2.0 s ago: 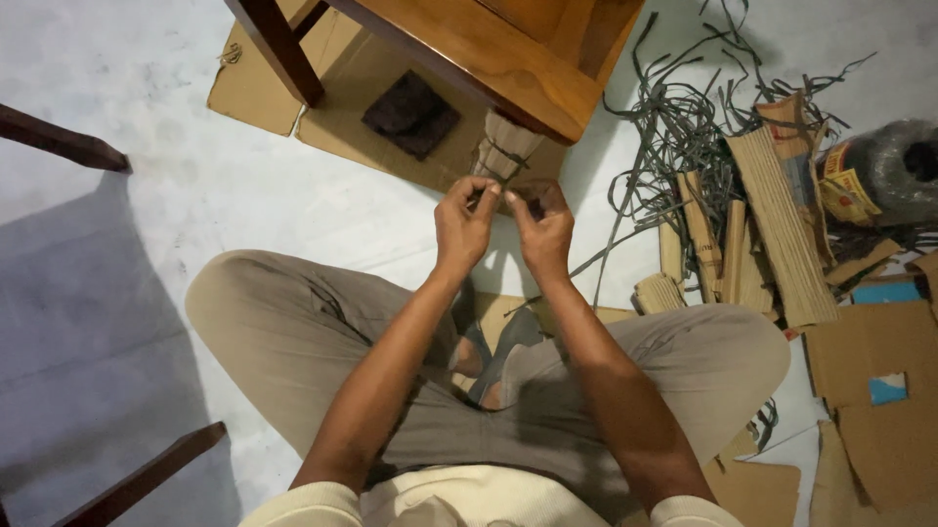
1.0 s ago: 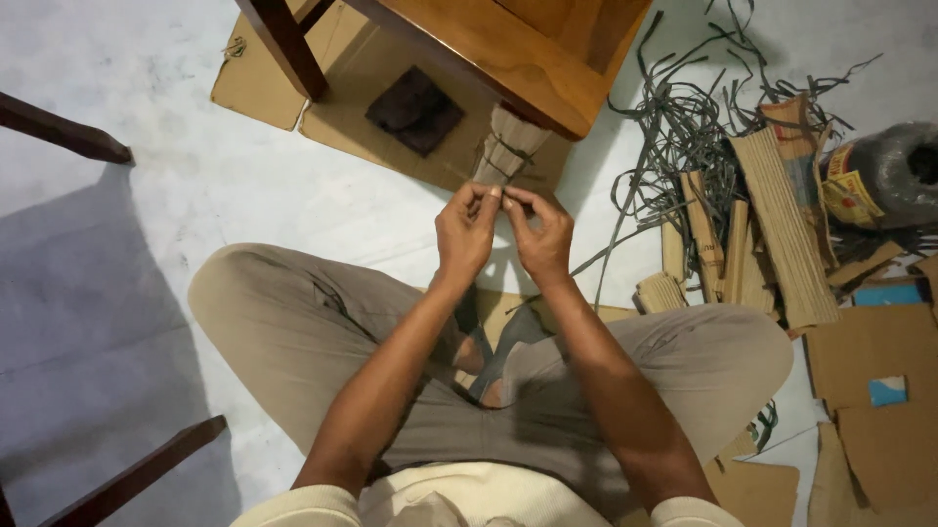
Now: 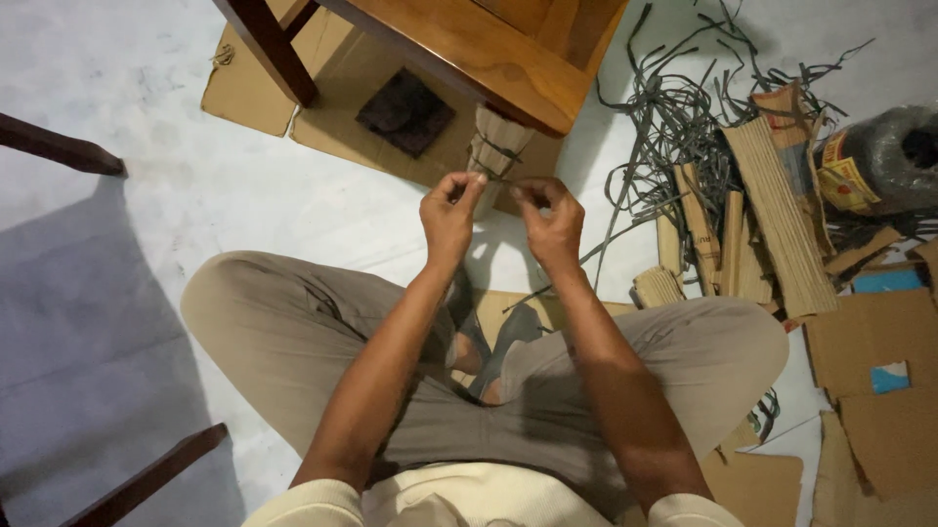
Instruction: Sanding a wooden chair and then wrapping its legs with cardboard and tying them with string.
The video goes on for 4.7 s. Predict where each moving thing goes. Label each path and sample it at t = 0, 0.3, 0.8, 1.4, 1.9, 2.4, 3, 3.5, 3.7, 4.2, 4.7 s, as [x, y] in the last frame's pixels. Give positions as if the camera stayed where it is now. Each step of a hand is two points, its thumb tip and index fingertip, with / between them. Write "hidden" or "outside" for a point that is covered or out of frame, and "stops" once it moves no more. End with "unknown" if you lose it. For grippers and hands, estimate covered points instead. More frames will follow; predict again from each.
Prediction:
dark raffia string piece: hidden hidden hidden hidden hidden [650, 225] [567, 210] [530, 243] [559, 219] [557, 208] [523, 183]
left hand: [480, 179]/[481, 179] [479, 175]/[477, 179] [490, 183]/[481, 182] [497, 199]/[490, 197] [545, 281]/[545, 279] [542, 285]/[541, 283] [524, 240]/[522, 236] [499, 232]/[483, 214] [505, 214]/[454, 181] [488, 207]/[465, 164] [497, 212]/[479, 133]
right hand: [517, 192]/[521, 185] [521, 198]/[527, 194] [518, 219]/[519, 214] [528, 230]/[531, 222] [606, 227]/[612, 224] [633, 246]/[642, 236] [560, 231]/[557, 219] [531, 251]/[533, 246] [563, 241]/[558, 239] [561, 202]/[558, 196] [518, 175]/[509, 159]

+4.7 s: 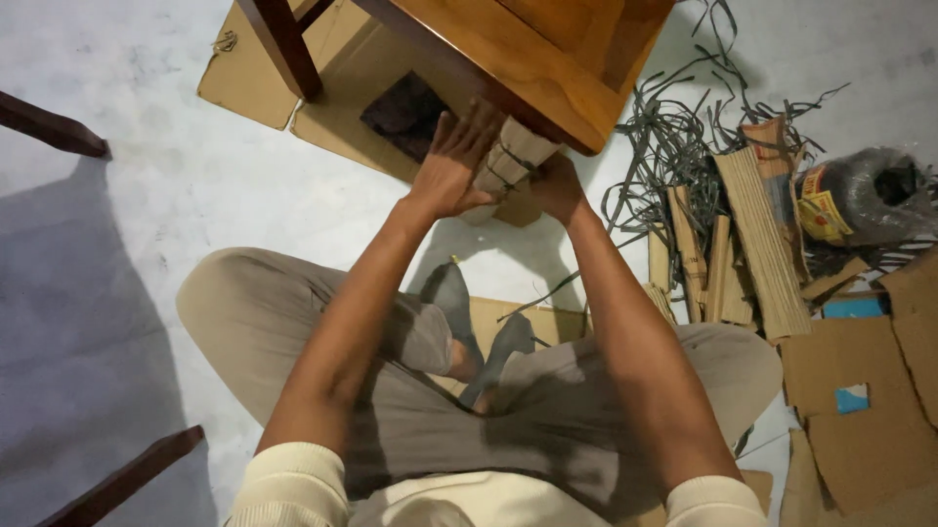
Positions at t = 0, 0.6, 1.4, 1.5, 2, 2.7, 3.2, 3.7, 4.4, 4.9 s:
dark raffia string piece: [531, 177] [508, 188] [497, 199] [497, 199] [492, 199] [483, 202] [487, 204] [489, 196] [490, 200] [482, 200]
left hand: [505, 202]/[497, 120] [490, 199]/[468, 163] [495, 188]/[469, 175] [494, 190]/[471, 177] [499, 189]/[492, 188] [475, 193]/[481, 198] [487, 204]/[490, 204] [492, 211]/[491, 210] [485, 211]/[482, 212] [464, 187]/[474, 197]
right hand: [527, 168]/[519, 151] [536, 182]/[529, 177] [509, 210]/[507, 207] [508, 211]/[505, 208] [499, 218]/[498, 208] [492, 221]/[490, 212] [488, 224]/[487, 223] [499, 202]/[501, 197] stops

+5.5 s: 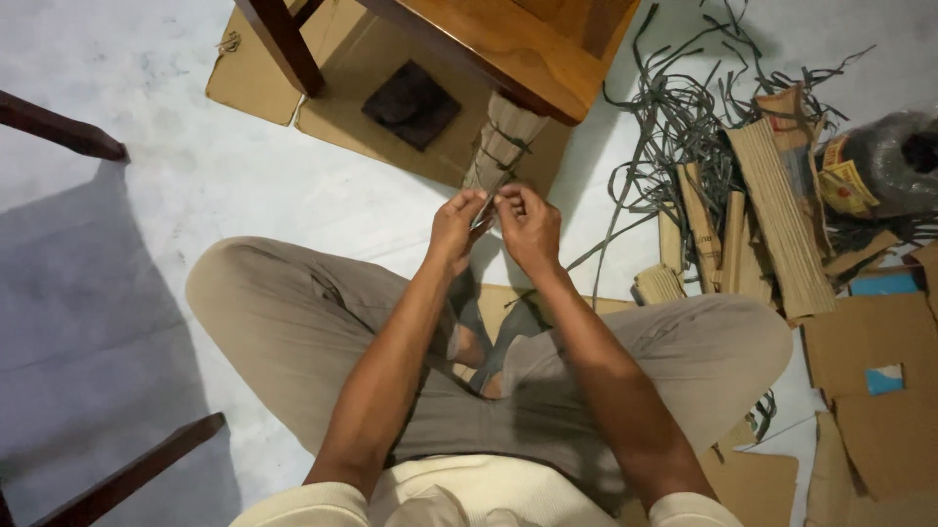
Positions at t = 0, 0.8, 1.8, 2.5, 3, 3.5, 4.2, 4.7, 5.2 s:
left hand: [481, 195]/[486, 199] [484, 203]/[479, 195] [471, 192]/[466, 195] [472, 208]/[482, 190] [488, 216]/[488, 210] [469, 188]/[477, 192] [488, 190]/[486, 190] stops
right hand: [500, 196]/[503, 191] [498, 206]/[494, 194] [528, 190]/[527, 185] [522, 202]/[524, 194] [502, 209]/[497, 196] [500, 204]/[499, 195] stops

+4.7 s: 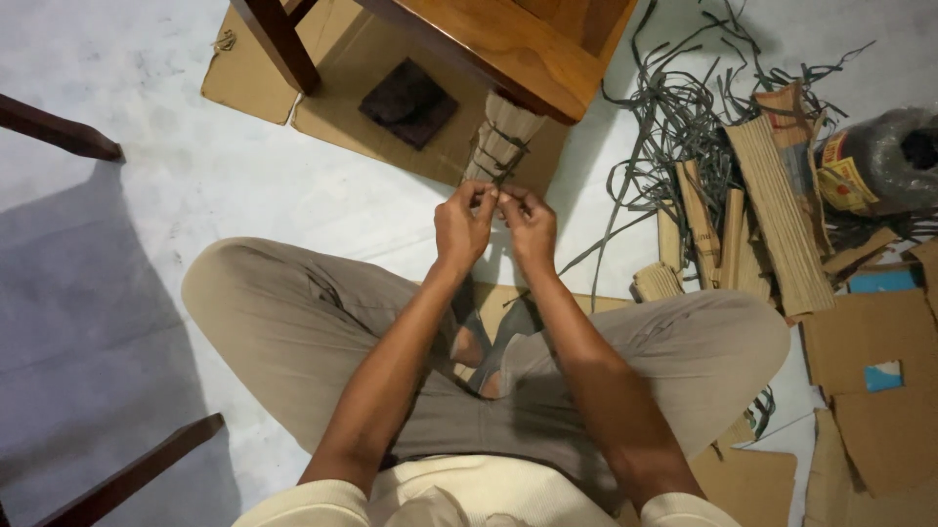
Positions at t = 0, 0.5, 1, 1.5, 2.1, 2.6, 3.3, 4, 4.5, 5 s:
dark raffia string piece: [494, 180] [492, 181] [491, 182] [489, 187] [491, 186] [486, 187] [470, 174] stops
dark raffia string piece: hidden hidden hidden hidden hidden hidden hidden [665, 217] [673, 228] [594, 209]
left hand: [493, 189]/[489, 186] [492, 189]/[487, 181] [486, 182]/[485, 182] [482, 174]/[483, 183] [498, 191]/[483, 195] [495, 191]/[483, 193] [532, 249]/[518, 253] [535, 253]/[522, 256] [542, 257]/[527, 258] [537, 252]/[527, 250]
right hand: [504, 196]/[502, 190] [502, 199]/[496, 190] [501, 201]/[502, 199] [499, 209]/[502, 212] [502, 216]/[502, 215] [529, 231]/[525, 219] [629, 217]/[655, 205] [657, 225]/[662, 220] [672, 242]/[680, 238] [585, 220]/[587, 215]

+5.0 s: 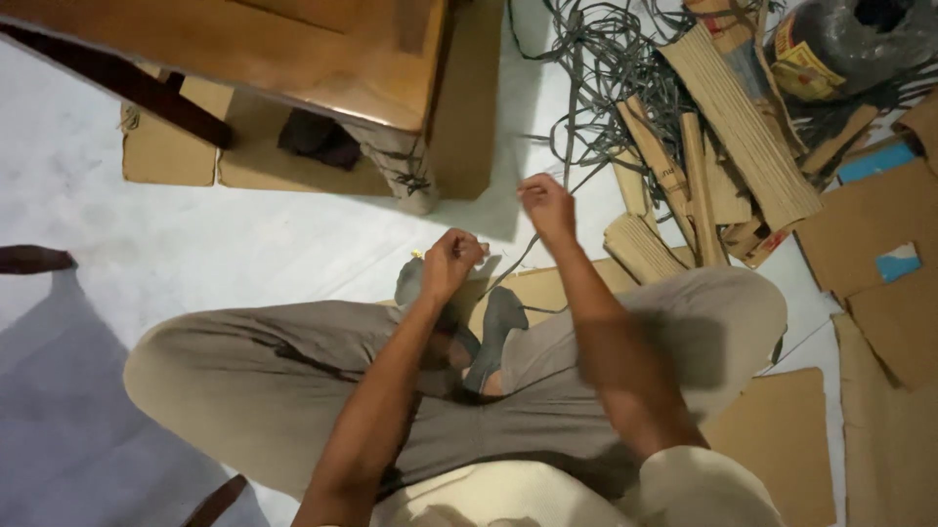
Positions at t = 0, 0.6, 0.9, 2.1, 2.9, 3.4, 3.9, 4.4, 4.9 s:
dark raffia string piece: [528, 179] [443, 249] [418, 250] [378, 212] [374, 219] [373, 233] [386, 216] [378, 217] [366, 223]
left hand: [482, 246]/[473, 245] [421, 240]/[426, 253] [380, 242]/[386, 246] [319, 200]/[322, 185] [357, 217]/[356, 213] [369, 212]/[371, 215] [377, 217]/[379, 216] [376, 218]/[381, 217] [374, 230]/[373, 231]
right hand: [523, 193]/[522, 187] [465, 259]/[465, 259] [446, 251]/[444, 252] [392, 183]/[376, 173] [392, 222]/[394, 220] [374, 242]/[377, 237] [409, 208]/[400, 206] [386, 223]/[383, 216] [373, 225]/[360, 214]

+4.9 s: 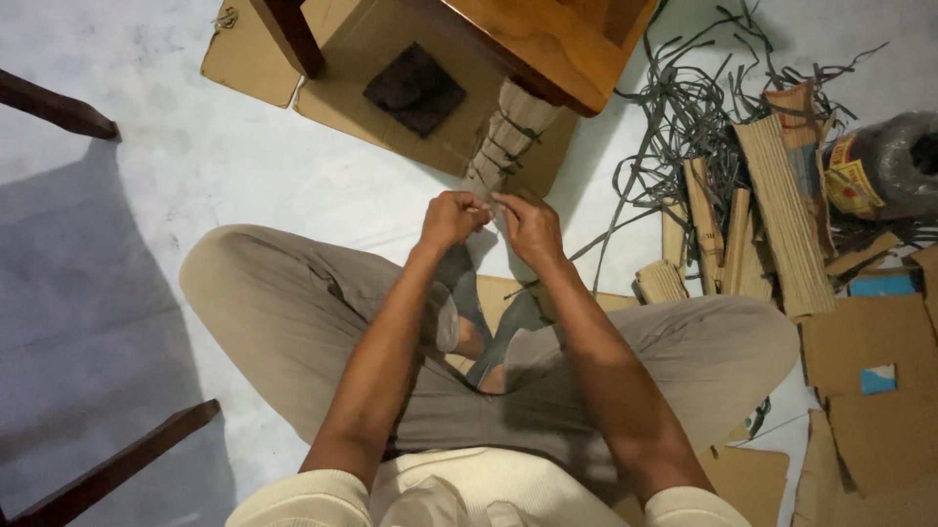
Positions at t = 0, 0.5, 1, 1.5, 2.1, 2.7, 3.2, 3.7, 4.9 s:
left hand: [491, 213]/[485, 214] [467, 186]/[479, 195] [481, 206]/[486, 198] [481, 209]/[479, 198] [472, 208]/[470, 205] [482, 214]/[477, 209] [466, 203]/[464, 196] [483, 217]/[485, 210] [488, 195]/[484, 199]
right hand: [505, 207]/[498, 193] [500, 203]/[500, 197] [500, 197]/[503, 192] [495, 211]/[492, 202] [518, 194]/[520, 187] [517, 196]/[519, 189] [516, 203]/[516, 194] [500, 211]/[496, 202] [497, 210]/[498, 205]

